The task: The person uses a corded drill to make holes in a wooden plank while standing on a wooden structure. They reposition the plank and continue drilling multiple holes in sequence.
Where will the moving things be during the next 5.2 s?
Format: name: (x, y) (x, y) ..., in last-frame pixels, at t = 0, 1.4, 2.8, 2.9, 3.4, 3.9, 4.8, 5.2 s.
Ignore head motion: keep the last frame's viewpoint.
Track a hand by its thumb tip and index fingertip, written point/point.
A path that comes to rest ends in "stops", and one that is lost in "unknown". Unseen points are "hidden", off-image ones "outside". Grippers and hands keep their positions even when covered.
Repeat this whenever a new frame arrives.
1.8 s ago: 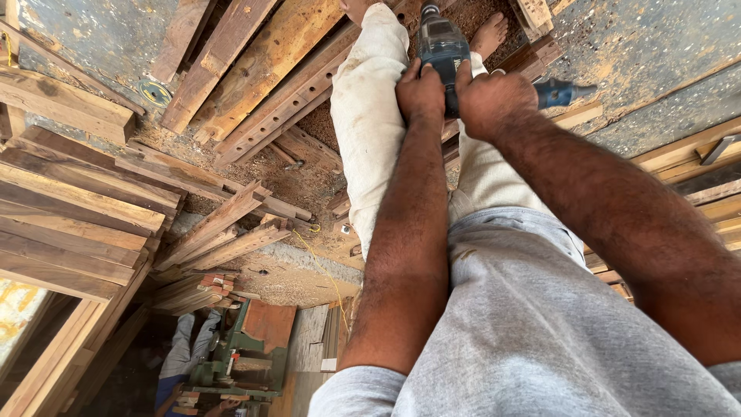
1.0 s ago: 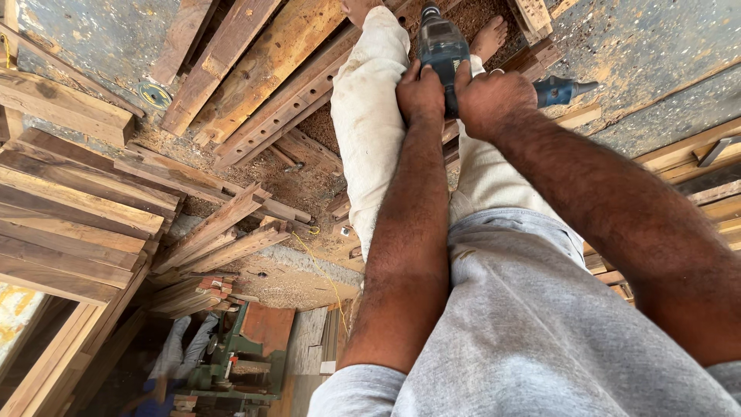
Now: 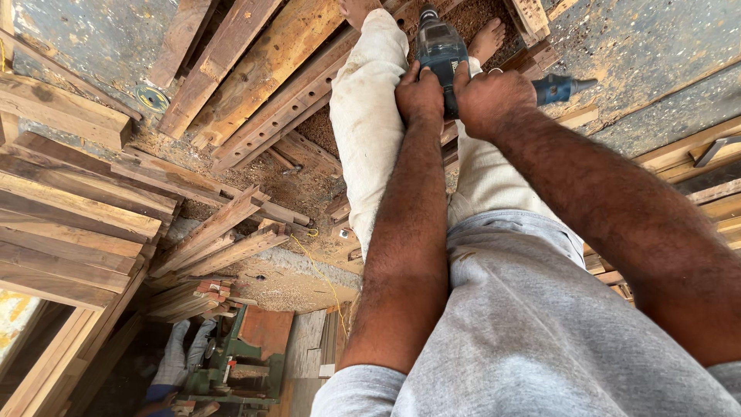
blue corded power drill: (443, 59) (445, 59) (448, 71) (444, 90) (492, 106) (501, 118) (496, 109) (496, 100)
left hand: (427, 70)/(420, 62) (427, 72)/(420, 62) (436, 87)/(424, 79) (432, 98)/(418, 88) (494, 121)/(465, 94) stops
right hand: (474, 107)/(466, 68) (473, 102)/(465, 63) (493, 133)/(479, 90) (490, 137)/(477, 97) (523, 174)/(529, 126) (516, 178)/(531, 134) (520, 172)/(529, 124) (522, 168)/(533, 120)

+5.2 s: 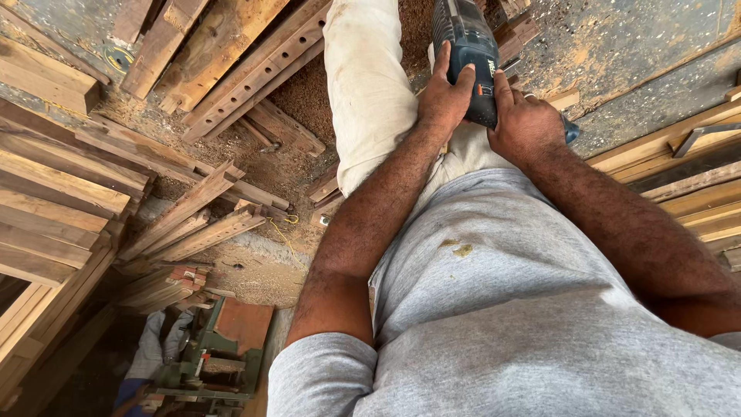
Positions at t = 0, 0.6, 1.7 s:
blue corded power drill: (469, 51) (470, 49) (472, 28)
left hand: (470, 72)/(443, 48) (468, 70)/(443, 42) (468, 33)/(453, 15)
right hand: (494, 125)/(506, 72) (492, 127)/(502, 74) (476, 101)/(501, 42)

